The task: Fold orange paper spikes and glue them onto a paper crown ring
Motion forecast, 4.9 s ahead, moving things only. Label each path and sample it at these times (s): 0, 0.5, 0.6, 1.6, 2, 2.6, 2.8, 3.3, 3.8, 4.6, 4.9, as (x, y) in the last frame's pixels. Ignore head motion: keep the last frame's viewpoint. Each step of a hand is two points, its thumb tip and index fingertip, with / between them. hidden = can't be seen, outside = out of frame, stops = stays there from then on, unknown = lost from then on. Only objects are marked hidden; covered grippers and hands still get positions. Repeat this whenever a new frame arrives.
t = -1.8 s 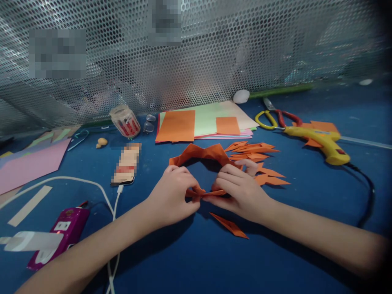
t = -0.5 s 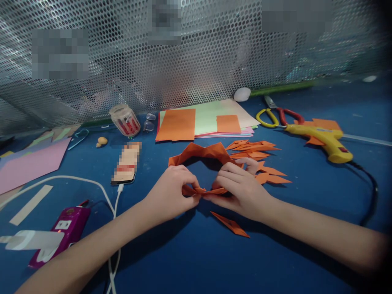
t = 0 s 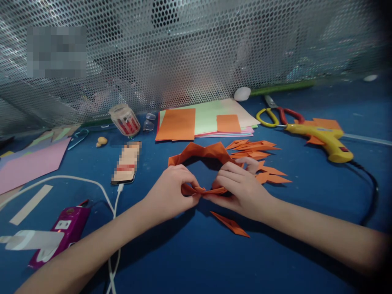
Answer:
orange paper crown ring: (201, 167) (201, 167) (201, 168) (200, 163) (197, 163) (196, 159) stops
yellow hot glue gun: (321, 136) (321, 136) (321, 136) (321, 136) (321, 136) (321, 136) (321, 136) (325, 132) (326, 127) (310, 141) (310, 177)
folded orange paper spike: hidden hidden hidden hidden (252, 148) (233, 184) (225, 199) (232, 214) (235, 221) (210, 190) (214, 193)
left hand: (193, 194)/(198, 198) (194, 195)/(199, 197) (194, 196)/(200, 197) (181, 186)/(191, 189) (186, 184)/(195, 146) (216, 184)/(215, 175) (236, 214)/(221, 189) (241, 226)/(238, 202) (247, 229)/(235, 226) (227, 197)/(201, 196) (232, 208)/(212, 189)
right hand: (203, 191)/(217, 192) (203, 190)/(219, 192) (203, 190)/(219, 192) (250, 138)/(247, 131) (243, 152)/(238, 144) (258, 187)/(237, 192) (243, 211)/(228, 212) (308, 131)/(336, 147) (321, 127)/(324, 123) (285, 145)/(283, 139) (279, 182)/(288, 173)

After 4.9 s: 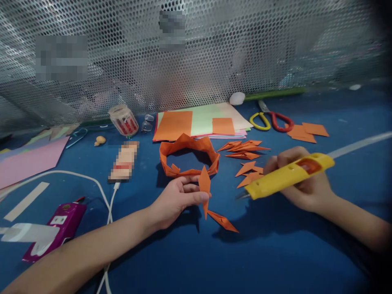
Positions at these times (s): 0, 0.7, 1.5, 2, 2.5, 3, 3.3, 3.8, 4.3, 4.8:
yellow hot glue gun: (291, 174) (266, 190) (259, 191) (261, 195) (258, 191) (260, 194) (260, 190) (262, 188) (262, 192) (262, 193)
left hand: (220, 201)/(203, 185) (219, 198)/(204, 186) (220, 200)/(203, 186) (219, 200)/(203, 185) (222, 202)/(206, 187) (221, 200)/(206, 186) (220, 196)/(208, 188) (216, 188)/(207, 189) stops
right hand: (265, 179)/(274, 171) (243, 191)/(257, 186) (243, 192)/(252, 189) (243, 196)/(252, 192) (242, 193)/(251, 189) (240, 195)/(253, 191) (240, 189)/(250, 189) (242, 189)/(251, 185) (241, 191)/(251, 190) (242, 192)/(250, 190)

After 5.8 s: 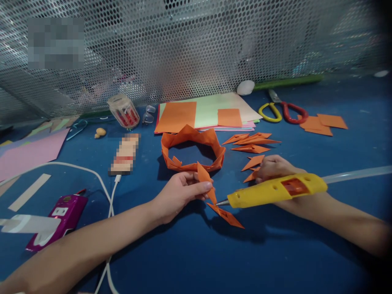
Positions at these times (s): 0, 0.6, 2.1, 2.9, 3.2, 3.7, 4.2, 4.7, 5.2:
yellow hot glue gun: (279, 189) (279, 190) hidden (337, 116) (342, 120) (375, 134) stops
folded orange paper spike: (206, 180) (206, 181) (205, 185) (163, 127) (179, 140) (181, 142) (188, 149) (190, 153) (192, 154)
left hand: (225, 186)/(212, 185) (225, 187)/(212, 185) (223, 189)/(212, 188) (175, 127)/(171, 127) (186, 143)/(184, 145) (184, 149)/(186, 151) (189, 154)/(192, 156) (186, 157)/(197, 159) (192, 160)/(197, 161)

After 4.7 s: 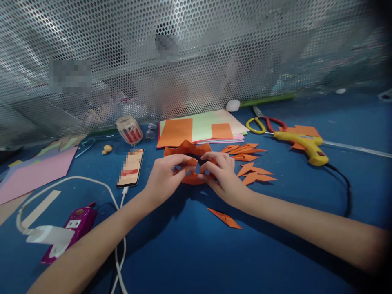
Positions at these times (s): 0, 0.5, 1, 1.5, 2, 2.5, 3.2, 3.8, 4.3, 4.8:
folded orange paper spike: (191, 163) (192, 163) (194, 165) (195, 167) (196, 169) (198, 171) (199, 175) stops
left hand: (188, 167)/(197, 167) (193, 168)/(197, 168) (196, 171)/(198, 171) (199, 171)/(200, 172) (199, 181)/(195, 173) (193, 180)/(194, 183) (194, 183)/(195, 185) (194, 182)/(195, 180) (195, 182)/(197, 181) (199, 183)/(195, 186)

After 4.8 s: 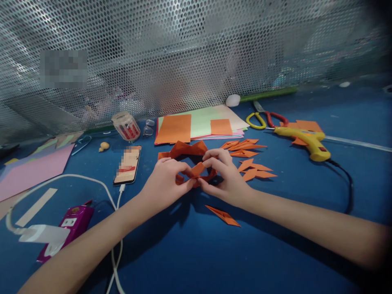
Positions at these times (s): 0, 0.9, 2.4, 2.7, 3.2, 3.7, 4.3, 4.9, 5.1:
orange paper crown ring: (187, 163) (188, 164) (182, 157) stops
yellow hot glue gun: (304, 138) (304, 138) (304, 138) (304, 138) (302, 137) (312, 123) (260, 143) (238, 170) (239, 169)
folded orange paper spike: (197, 171) (179, 155) stops
folded orange paper spike: (224, 216) (224, 216) (224, 216) (222, 224) (214, 201) (197, 183) stops
left hand: (196, 181)/(192, 184) (160, 123)/(153, 147) outside/(244, 278) (219, 225)/(225, 219) (211, 207)/(221, 198) (207, 181)/(200, 184) (207, 186)/(201, 182) (209, 187)/(200, 181) (211, 189)/(200, 182)
right hand: (199, 176)/(199, 173) (205, 174)/(200, 172) (225, 156)/(222, 163) (218, 151)/(224, 155) (279, 140)/(325, 146) (299, 125)/(303, 125) (249, 164)/(257, 153) (237, 181)/(251, 179) (238, 180)/(256, 181)

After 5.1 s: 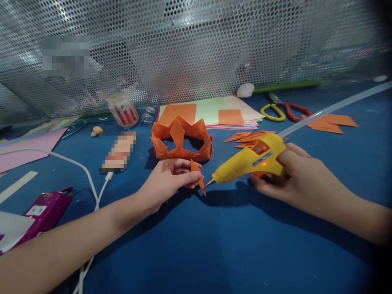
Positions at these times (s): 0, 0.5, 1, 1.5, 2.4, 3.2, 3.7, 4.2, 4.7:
yellow hot glue gun: (254, 159) (252, 161) (253, 162) (251, 165) (251, 163) (253, 163) (255, 167) (338, 100) hidden
folded orange paper spike: (198, 175) (197, 175) (197, 175) (200, 176) (200, 176) (199, 175) (197, 171) (209, 171) (196, 86)
left hand: (217, 180)/(202, 172) (219, 184)/(201, 173) (217, 183)/(202, 172) (213, 181)/(203, 174) (218, 181)/(204, 173) (211, 173)/(201, 170) (211, 166)/(200, 167) (223, 169)/(208, 169) (199, 93)/(199, 91)
right hand: (251, 174)/(276, 176) (251, 174)/(269, 178) (253, 173)/(270, 178) (252, 175)/(267, 180) (252, 176)/(270, 180) (254, 174)/(272, 179) (253, 179)/(264, 178) (301, 118)/(313, 119) (234, 141)/(235, 127)

